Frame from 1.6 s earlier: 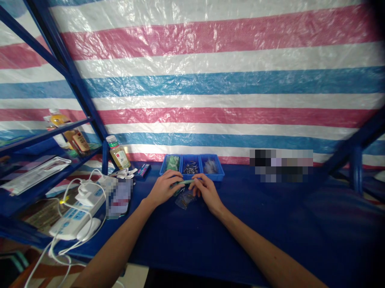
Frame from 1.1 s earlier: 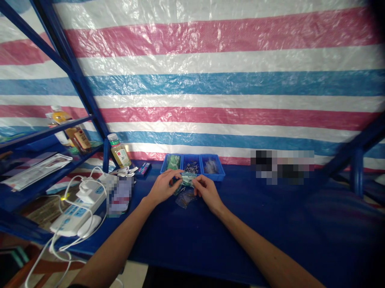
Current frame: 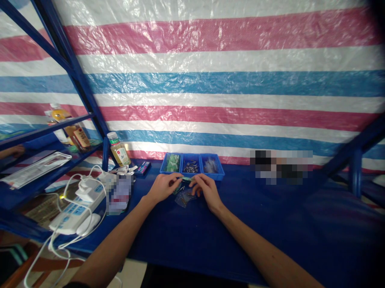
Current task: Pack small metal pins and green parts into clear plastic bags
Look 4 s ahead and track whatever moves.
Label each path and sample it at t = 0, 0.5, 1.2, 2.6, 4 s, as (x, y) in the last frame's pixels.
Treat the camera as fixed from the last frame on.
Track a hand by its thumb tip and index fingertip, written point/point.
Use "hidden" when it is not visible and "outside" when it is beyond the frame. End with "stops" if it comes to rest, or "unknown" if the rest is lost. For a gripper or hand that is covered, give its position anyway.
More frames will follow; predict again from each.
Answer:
clear bag of green parts: (186, 179) (187, 178) (186, 179) (174, 162) (175, 165)
left hand: (181, 180)/(183, 178) (183, 181)/(183, 175) (181, 178)/(182, 177) (170, 161)/(169, 158) (173, 164)/(180, 159)
right hand: (195, 177)/(193, 181) (192, 181)/(194, 178) (191, 181)/(195, 180) (192, 179)/(193, 179) (192, 191)/(186, 188)

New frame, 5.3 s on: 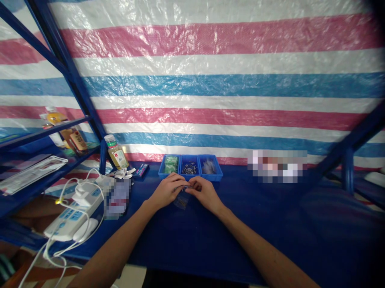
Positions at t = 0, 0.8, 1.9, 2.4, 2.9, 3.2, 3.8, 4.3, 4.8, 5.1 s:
small clear plastic bag: (186, 188) (187, 188) (186, 189) (186, 190) (187, 188) (185, 186) (185, 186) (185, 185) (185, 182) (189, 178)
left hand: (185, 187)/(191, 186) (184, 185)/(187, 180) (186, 187)/(186, 190) (184, 185)/(188, 185) (185, 187)/(189, 187) (184, 185)/(184, 187) (182, 184)/(188, 183) (184, 184)/(184, 183) (185, 186)/(181, 173) (184, 184)/(188, 179)
right hand: (185, 190)/(188, 186) (189, 184)/(195, 181) (186, 187)/(189, 188) (188, 186)/(192, 185) (190, 183)/(192, 183) (187, 187)/(188, 186) (189, 184)/(192, 190) (187, 186)/(189, 184) (187, 188)/(191, 182) (190, 184)/(193, 180)

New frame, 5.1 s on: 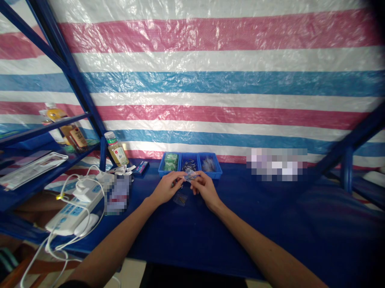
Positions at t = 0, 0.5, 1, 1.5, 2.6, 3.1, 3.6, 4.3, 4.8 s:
small clear plastic bag: (189, 175) (184, 182) (186, 185) (187, 182) (206, 164) (207, 164) hidden hidden hidden
small clear plastic bag: (180, 198) (180, 198) (180, 198) (180, 198) (180, 198) (180, 198) (181, 199) (187, 184) (188, 184)
left hand: (183, 181)/(187, 176) (183, 180)/(184, 181) (182, 180)/(188, 182) (185, 184)/(187, 183) (183, 181)/(186, 174) (182, 184)/(184, 183) (179, 182)/(180, 183) (186, 185)/(187, 181) (182, 181)/(190, 182)
right hand: (190, 181)/(193, 177) (187, 184)/(188, 179) (189, 180)/(192, 181) (189, 181)/(188, 182) (204, 169)/(206, 159) (198, 177)/(196, 176) (180, 215)/(181, 198) (188, 184)/(188, 180) (192, 178)/(194, 176)

